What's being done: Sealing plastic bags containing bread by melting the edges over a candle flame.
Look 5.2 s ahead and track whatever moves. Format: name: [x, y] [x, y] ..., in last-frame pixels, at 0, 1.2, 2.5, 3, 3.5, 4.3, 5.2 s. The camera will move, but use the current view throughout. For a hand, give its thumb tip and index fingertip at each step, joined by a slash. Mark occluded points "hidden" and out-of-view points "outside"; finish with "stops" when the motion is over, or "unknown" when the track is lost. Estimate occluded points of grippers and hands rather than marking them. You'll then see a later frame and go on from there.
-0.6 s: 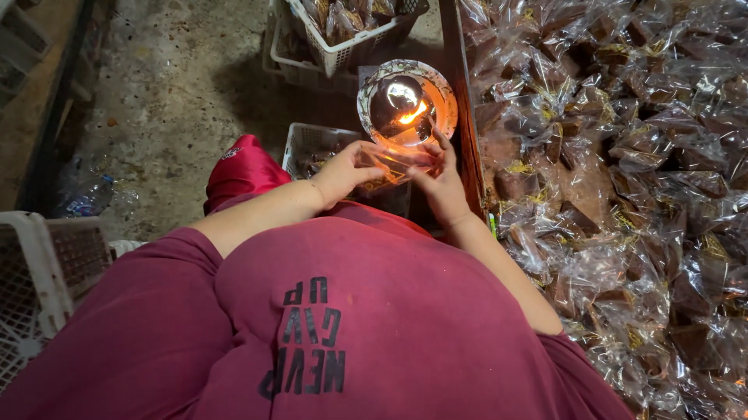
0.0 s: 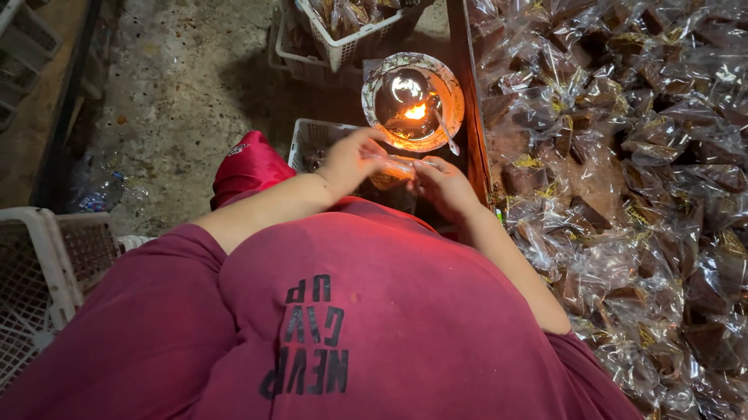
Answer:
clear plastic bag of brown bread: hidden hidden [497, 146] [386, 174] [389, 156] [386, 177] [396, 172]
left hand: [389, 164]/[386, 138] [396, 162]/[386, 138] [383, 163]/[388, 160] [384, 158]/[384, 153] [371, 141]/[380, 134] [387, 161]/[388, 156] [400, 196]/[393, 172]
right hand: [411, 161]/[413, 169] [414, 158]/[414, 167] [469, 154]/[506, 120] [402, 174]/[406, 169] [440, 149]/[439, 145] [385, 175]/[383, 164] [428, 153]/[430, 158]

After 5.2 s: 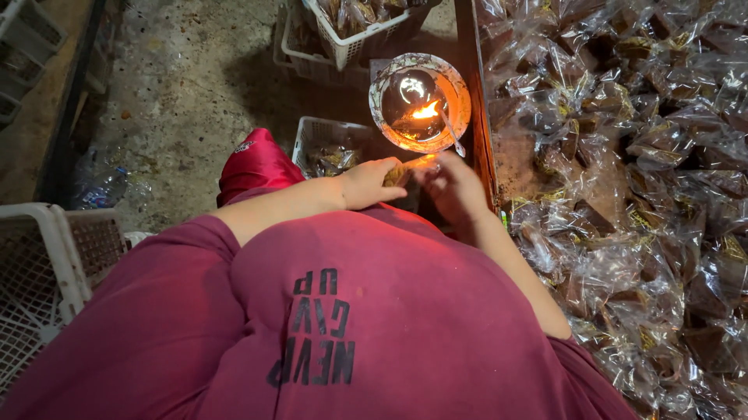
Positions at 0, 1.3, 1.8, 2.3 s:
clear plastic bag of brown bread: [403, 174] hidden [384, 174] hidden
left hand: [407, 197]/[400, 174] [387, 170]/[386, 193] [387, 172]/[381, 159] [381, 172]/[380, 164]
right hand: [436, 155]/[438, 160] [411, 139]/[417, 159] [448, 144]/[454, 139] [524, 123]/[535, 106]

